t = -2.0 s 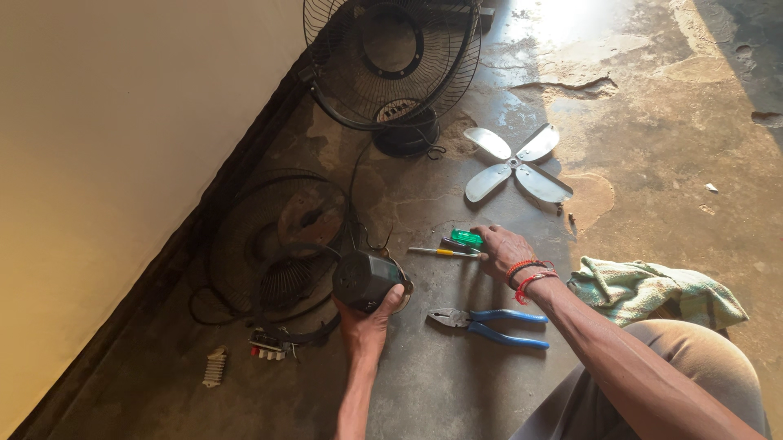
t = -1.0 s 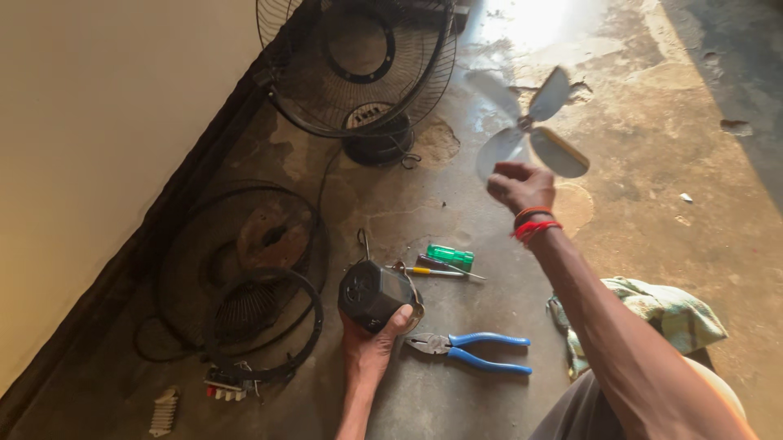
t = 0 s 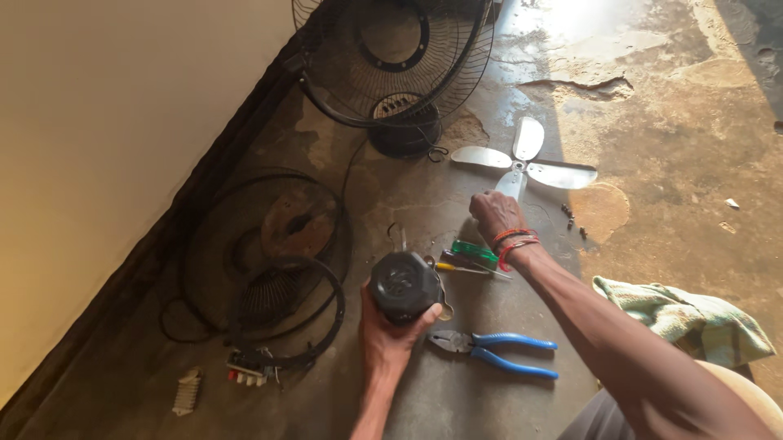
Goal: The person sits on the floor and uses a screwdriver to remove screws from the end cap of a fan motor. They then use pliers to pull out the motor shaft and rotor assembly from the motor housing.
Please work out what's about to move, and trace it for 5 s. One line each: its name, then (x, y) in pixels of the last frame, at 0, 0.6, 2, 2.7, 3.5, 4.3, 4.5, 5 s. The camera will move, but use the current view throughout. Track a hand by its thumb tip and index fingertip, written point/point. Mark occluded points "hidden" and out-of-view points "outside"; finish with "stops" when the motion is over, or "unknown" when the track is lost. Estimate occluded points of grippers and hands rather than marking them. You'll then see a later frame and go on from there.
black fan motor: (406, 287) (422, 320) stops
screwdriver shaft with yellow sleeve: (451, 268) hidden hidden hidden hidden (455, 296) (464, 334) (464, 334)
small dark-handled screwdriver: (465, 263) (465, 263) (465, 263) (465, 263) (465, 263) (465, 263) (465, 263) (455, 250)
left hand: (440, 311)/(388, 273) (427, 330)/(396, 275) (429, 332)/(397, 275) stops
right hand: (480, 211)/(475, 211) (431, 288)/(436, 274) (434, 304)/(443, 286) (440, 307)/(441, 297) (451, 296)/(448, 286) (483, 274)/(477, 272) (491, 272)/(485, 263) (453, 279)/(450, 267)

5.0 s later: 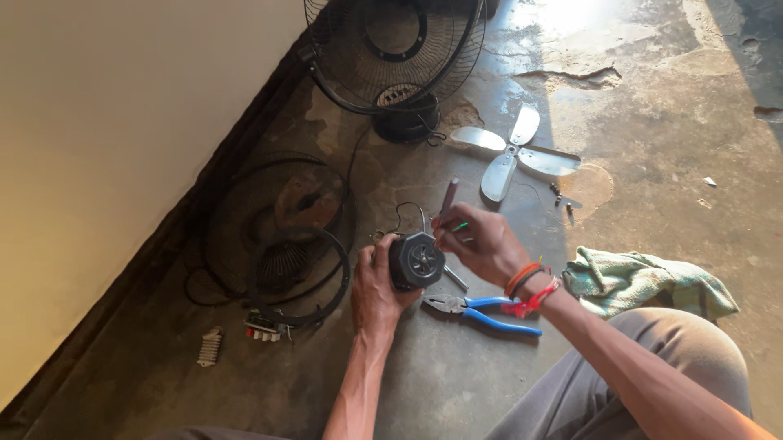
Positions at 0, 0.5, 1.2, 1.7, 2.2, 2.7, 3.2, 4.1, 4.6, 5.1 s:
black fan motor: (416, 262) (402, 264) (415, 263) (431, 247) stops
green screwdriver handle: (461, 226) (461, 226) (461, 226) (473, 217) (482, 210) (475, 166) (492, 172) (491, 175) (515, 162) (535, 183)
screwdriver shaft with yellow sleeve: (454, 276) (454, 276) (441, 218) (436, 196) (436, 169) (429, 171) (447, 197) (450, 187) (472, 191) (492, 215)
small dark-handled screwdriver: (445, 208) (454, 233) (464, 240) stops
left hand: (419, 290)/(392, 237) (415, 289)/(378, 239) (413, 301)/(390, 234) (404, 212)/(401, 207) (424, 174)/(422, 179) (406, 189)/(404, 178) (420, 209)/(418, 200) (413, 198)/(410, 198) (432, 219)/(422, 198) (434, 277)/(430, 214)
right hand: (444, 237)/(442, 228) (460, 263)/(463, 252) (454, 236)/(451, 233) (440, 222)/(436, 216) (485, 224)/(478, 208) (473, 183)/(467, 168) (471, 182)/(465, 179) (469, 184)/(476, 157) (488, 173)/(500, 135) (494, 201)/(507, 160)

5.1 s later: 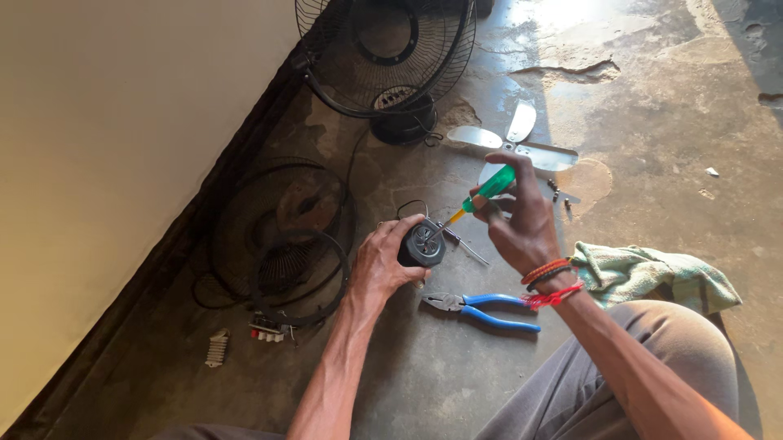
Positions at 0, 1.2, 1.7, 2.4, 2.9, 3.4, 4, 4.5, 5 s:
black fan motor: (421, 246) (402, 240) (400, 240) (391, 242) (381, 241) (376, 242) (383, 245) (380, 245) (378, 241)
green screwdriver handle: (491, 187) (468, 191) (461, 192) (411, 201) (376, 188) (373, 190) (368, 192) (375, 210) (390, 218)
screwdriver shaft with yellow sleeve: (451, 220) (428, 216) (423, 218) (398, 224) (377, 215) (375, 216) (378, 219) (372, 223) (379, 224)
left hand: (427, 278)/(420, 215) (417, 270)/(397, 211) (415, 271)/(394, 212) (411, 270)/(387, 213) (403, 266)/(375, 211) (401, 262)/(368, 211) (407, 268)/(379, 212) (405, 267)/(369, 210) (406, 263)/(369, 209)
right hand: (480, 202)/(491, 159) (454, 201)/(471, 158) (445, 203)/(461, 156) (401, 196)/(429, 173) (368, 197)/(364, 164) (367, 195)/(364, 167) (365, 202)/(371, 189) (386, 200)/(378, 197) (389, 223)/(382, 198)

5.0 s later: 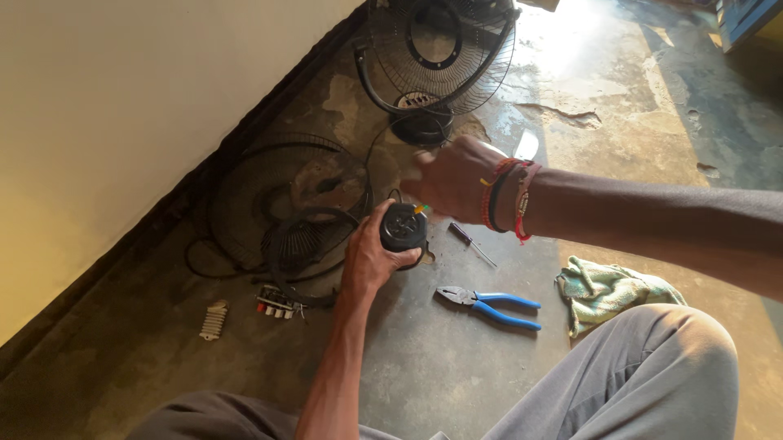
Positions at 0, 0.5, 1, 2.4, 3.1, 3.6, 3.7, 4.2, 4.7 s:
black fan motor: (403, 230) (411, 233) (419, 231) (419, 234) (393, 233) (391, 235) (393, 237) (446, 233) (454, 233)
green screwdriver handle: (427, 208) hidden hidden hidden hidden (472, 252) (474, 259) hidden hidden
screwdriver shaft with yellow sleeve: (417, 211) hidden hidden hidden (411, 220) (451, 243) (454, 244) hidden hidden
left hand: (419, 257)/(389, 200) (425, 257)/(395, 198) (431, 259)/(409, 201) (430, 263)/(404, 200) (414, 243)/(377, 200) (408, 249)/(369, 203) (410, 246)/(369, 208) (436, 224)/(407, 223) (443, 216)/(415, 213)
right hand: (428, 212)/(425, 187) (424, 213)/(426, 193) (434, 211)/(445, 190) (454, 222)/(450, 207) (434, 218)/(434, 210) (467, 261)/(466, 241) (463, 265)/(467, 238) (456, 254)/(456, 201) (463, 251)/(464, 198)

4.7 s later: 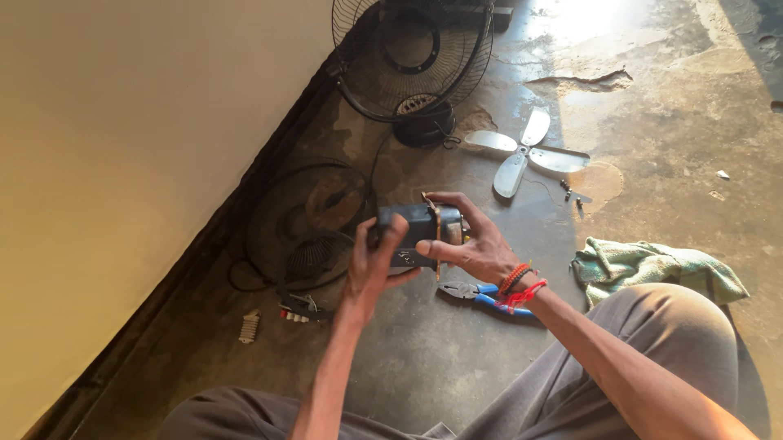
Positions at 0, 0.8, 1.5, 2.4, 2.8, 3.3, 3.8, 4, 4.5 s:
black fan motor: (418, 235) (396, 242) (393, 248) (400, 268) (385, 269) (362, 262) (363, 262) (364, 260) (384, 255)
blue-handled pliers: (483, 293) (483, 293) (483, 293) (483, 293) (483, 293) (456, 263) (436, 249) (446, 279) (452, 296)
left hand: (394, 223)/(389, 219) (353, 229)/(389, 226) (358, 226)/(378, 229) (382, 239)/(369, 230) (351, 242)/(372, 250) (324, 249)/(351, 254) (326, 248)/(350, 253) (325, 245)/(345, 251) (349, 233)/(358, 235)
right hand: (420, 253)/(430, 198) (433, 224)/(441, 219) (434, 232)/(442, 237) (441, 286)/(437, 289) (445, 277)/(451, 254) (457, 289)/(466, 272) (439, 272)/(447, 251) (444, 289)/(456, 262) (430, 239)/(436, 246)

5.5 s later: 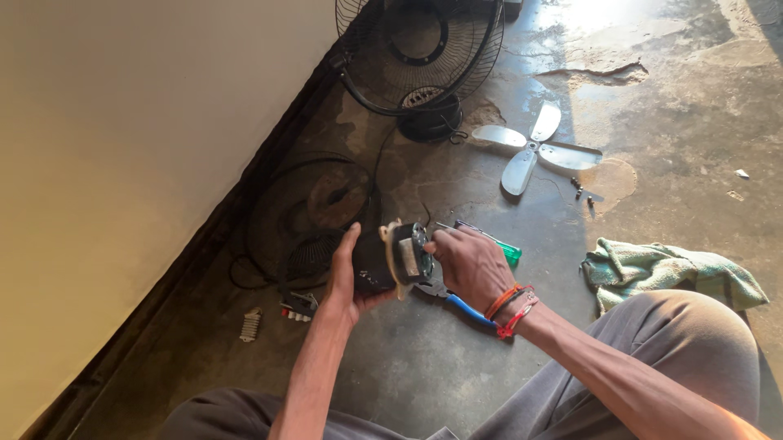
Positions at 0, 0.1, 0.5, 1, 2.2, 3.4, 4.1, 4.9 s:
black fan motor: (390, 257) (395, 252) (390, 254) (387, 251) (352, 262) (383, 259) (386, 257) (392, 253)
blue-handled pliers: (456, 299) (456, 299) (456, 299) (456, 299) (436, 253) (445, 305) stops
left hand: (359, 227)/(385, 244) (364, 225)/(373, 224) (353, 229)/(368, 233) (353, 228)/(367, 232) (309, 251)/(334, 254) (346, 238)/(354, 240) (350, 230)/(362, 239) (361, 221)/(363, 214)
right hand: (435, 244)/(447, 253) (437, 238)/(448, 257) (430, 237)/(441, 246) (424, 240)/(437, 257) (425, 279)/(432, 254) (430, 248)/(435, 253) (431, 252)/(433, 255) (442, 263)/(440, 261)

